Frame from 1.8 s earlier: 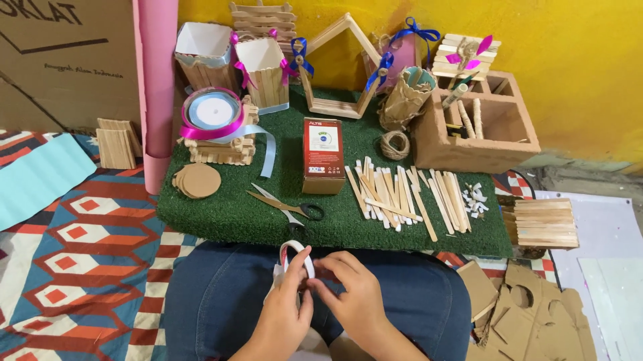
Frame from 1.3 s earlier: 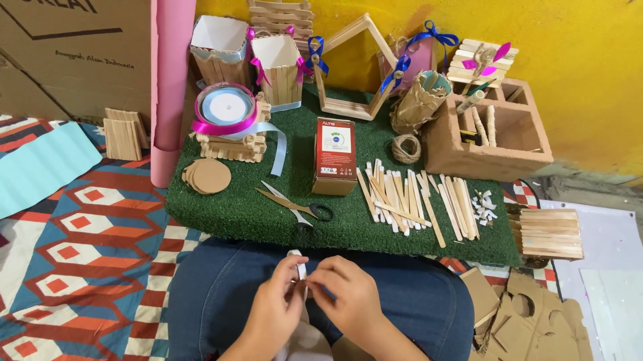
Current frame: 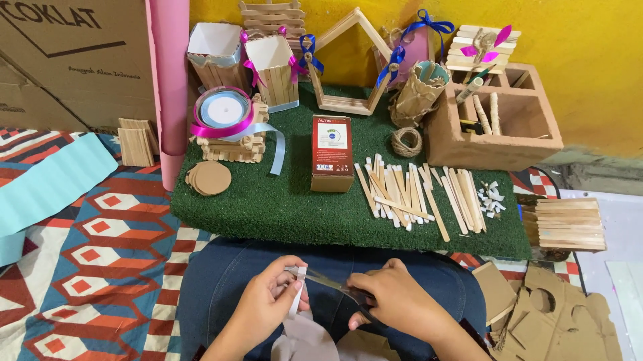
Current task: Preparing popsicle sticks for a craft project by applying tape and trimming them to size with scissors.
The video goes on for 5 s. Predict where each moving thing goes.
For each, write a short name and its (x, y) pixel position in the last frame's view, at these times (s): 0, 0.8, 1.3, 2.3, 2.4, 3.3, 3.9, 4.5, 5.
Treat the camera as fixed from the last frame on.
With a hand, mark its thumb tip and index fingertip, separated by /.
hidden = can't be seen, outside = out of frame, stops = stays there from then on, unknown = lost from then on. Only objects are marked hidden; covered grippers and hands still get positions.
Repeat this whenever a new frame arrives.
white tape roll: (297, 290) (307, 302) (298, 298) (300, 289) (308, 292) (322, 285) (329, 265) stops
black-handled scissors: (340, 288) (344, 294) (336, 286) (298, 208) stops
wooden popsicle stick: (437, 216) (437, 216) (437, 216) (437, 216) (437, 216) (448, 213) (315, 268) (323, 281) (318, 276)
left hand: (299, 287)/(306, 269) (309, 303)/(319, 285) (297, 305)/(305, 279) (298, 280)/(298, 251) (306, 286)/(305, 251) (326, 292)/(334, 269) (340, 271)/(345, 259) (356, 278)/(358, 267) (342, 274)/(348, 267)
right hand: (351, 334)/(352, 295) (354, 339)/(359, 305) (358, 311)/(347, 279) (314, 258)/(311, 252) (321, 258)/(322, 255) (462, 242)/(483, 229) (374, 287)/(373, 281) (364, 283)/(364, 278) (351, 277)/(362, 278)

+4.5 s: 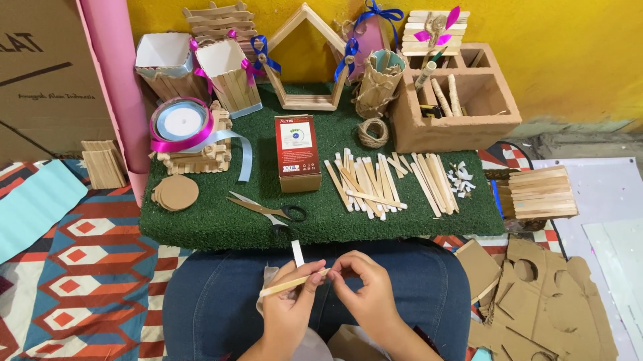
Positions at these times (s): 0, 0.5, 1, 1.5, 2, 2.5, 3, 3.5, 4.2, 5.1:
white tape roll: (298, 262) (300, 261) (304, 259) (307, 268) (306, 265) (284, 256) (277, 287) (256, 277) (272, 296) (277, 303)
black-handled scissors: (266, 212) (266, 212) (266, 212) (266, 212) (266, 212) (266, 212) (266, 212) (286, 236) (312, 284) (312, 292)
wooden popsicle stick: (293, 283) (292, 278) (290, 273) (368, 198) (362, 199) hidden hidden hidden hidden hidden
left hand: (323, 276)/(324, 265) (313, 274)/(319, 265) (313, 274)/(319, 260) (312, 286)/(305, 245) (311, 291)/(304, 245) (295, 291)/(292, 247) (278, 287)/(278, 263) (256, 280)/(260, 262) (275, 296)/(282, 274) (277, 307)/(285, 282)
right hand: (333, 279)/(333, 275) (322, 275)/(334, 275) (326, 280)/(324, 273) (378, 210)/(386, 210) (372, 213)/(376, 204) (298, 275)/(302, 266) (279, 256)/(282, 242) (306, 255)/(297, 233) (320, 328)/(325, 295) (327, 328)/(338, 305)

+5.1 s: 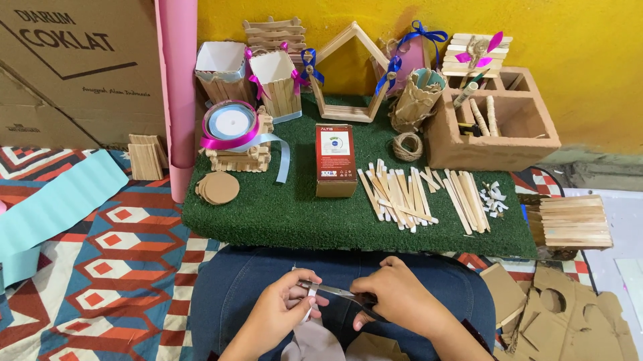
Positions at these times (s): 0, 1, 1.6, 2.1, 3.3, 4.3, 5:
white tape roll: (308, 301) (285, 289) (312, 288) (308, 282) (327, 268) (338, 290) (337, 288)
black-handled scissors: (344, 294) (301, 215) stops
wooden popsicle stick: hidden hidden hidden hidden (349, 267) (351, 313) (348, 313)
left hand: (309, 304)/(318, 282) (272, 272)/(279, 264) (307, 279)/(307, 256) (310, 279)/(297, 246) (342, 277)/(342, 255) (353, 314)/(360, 290) (350, 311)/(356, 288)
right hand: (357, 331)/(368, 309) (314, 231)/(319, 217) (323, 268)/(324, 261) (466, 221)/(473, 213) (363, 306)/(367, 294) (377, 283)/(373, 278) (365, 282)/(370, 277)

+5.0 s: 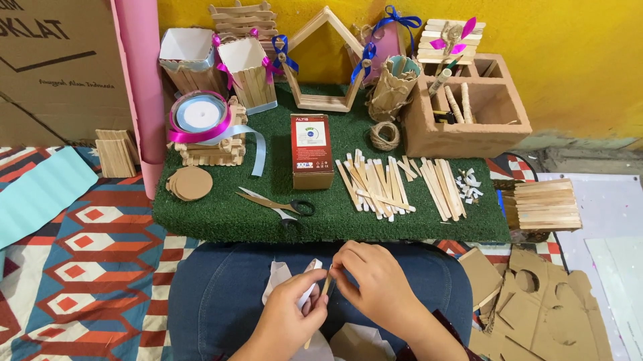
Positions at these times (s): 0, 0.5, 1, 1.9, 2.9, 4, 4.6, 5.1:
white tape roll: (309, 283) (310, 281) (308, 286) (306, 283) (296, 270) (267, 261) (284, 269) (270, 266)
black-handled scissors: (276, 207) (276, 207) (276, 207) (276, 207) (276, 207) (276, 207) (276, 207) (284, 221)
wooden popsicle stick: (318, 308) (321, 300) (319, 300) (316, 299) (312, 281) (333, 204) stops
left hand: (322, 305)/(328, 281) (320, 303)/(328, 279) (319, 305)/(327, 283) (318, 304)/(324, 280) (312, 282)/(308, 254) (292, 284)/(278, 243) (273, 275)/(282, 260) (259, 272)/(266, 252)
right hand: (334, 275)/(338, 270) (332, 276)/(350, 260) (338, 279)/(337, 273) (329, 276)/(334, 272) (315, 298)/(317, 271) (291, 272)/(293, 264) (292, 236)/(295, 222) (304, 240)/(294, 222)

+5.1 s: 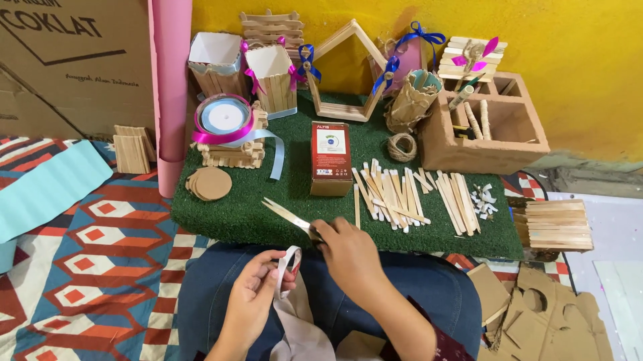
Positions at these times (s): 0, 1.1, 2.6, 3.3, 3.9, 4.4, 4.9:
white tape roll: (288, 270) (306, 294) (301, 285) (310, 293) (309, 270) stops
black-handled scissors: (304, 226) (336, 297) (293, 207) stops
wooden popsicle stick: (358, 212) (358, 212) (358, 212) (357, 215) (298, 279) (299, 283) (304, 295)
left hand: (277, 275)/(285, 255) (304, 303)/(311, 288) (294, 275)/(301, 254) (302, 282)/(318, 266) (321, 281)/(327, 272) (325, 284)/(331, 275) (329, 289)/(334, 280)
right hand: (324, 246)/(316, 227) (346, 339)/(349, 307) (309, 263)/(308, 257) (355, 248)/(371, 242) (347, 296)/(347, 290) (337, 293)/(337, 292) (333, 291)/(338, 290)

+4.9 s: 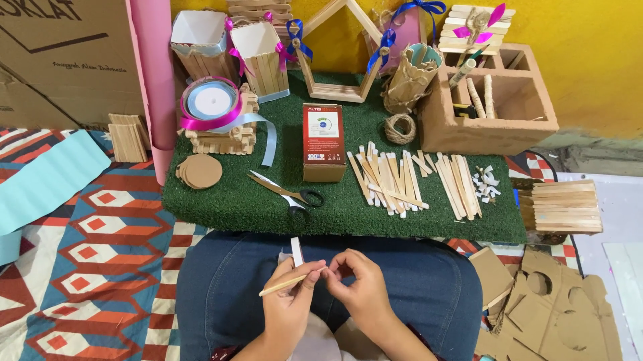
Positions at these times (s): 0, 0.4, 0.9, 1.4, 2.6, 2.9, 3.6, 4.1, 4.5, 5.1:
white tape roll: (297, 257) (307, 257) (313, 269) (300, 253) (272, 276) (277, 277) (291, 296) (291, 297) (278, 294) (272, 286)
black-handled scissors: (286, 194) (286, 194) (286, 194) (286, 194) (290, 216) (315, 255) (321, 281) (322, 285) (327, 259) (287, 195)
wooden popsicle stick: (292, 282) (289, 267) (389, 192) hidden hidden hidden hidden hidden hidden hidden
left hand: (320, 275)/(325, 266) (317, 269)/(323, 258) (316, 284)/(309, 241) (315, 286)/(308, 240) (270, 272)/(274, 252) (276, 276)/(278, 250) (293, 298)/(301, 273) (292, 304)/(301, 278) (278, 297)/(284, 267) (265, 276)/(273, 260)
right hand: (325, 277)/(330, 276) (326, 279)/(326, 268) (399, 207)/(409, 206) (318, 273)/(321, 260) (308, 236)/(301, 218) (321, 311)/(324, 261) (335, 326)/(334, 288) (337, 326)/(335, 288) (338, 295)/(339, 258) (304, 220)/(305, 193)

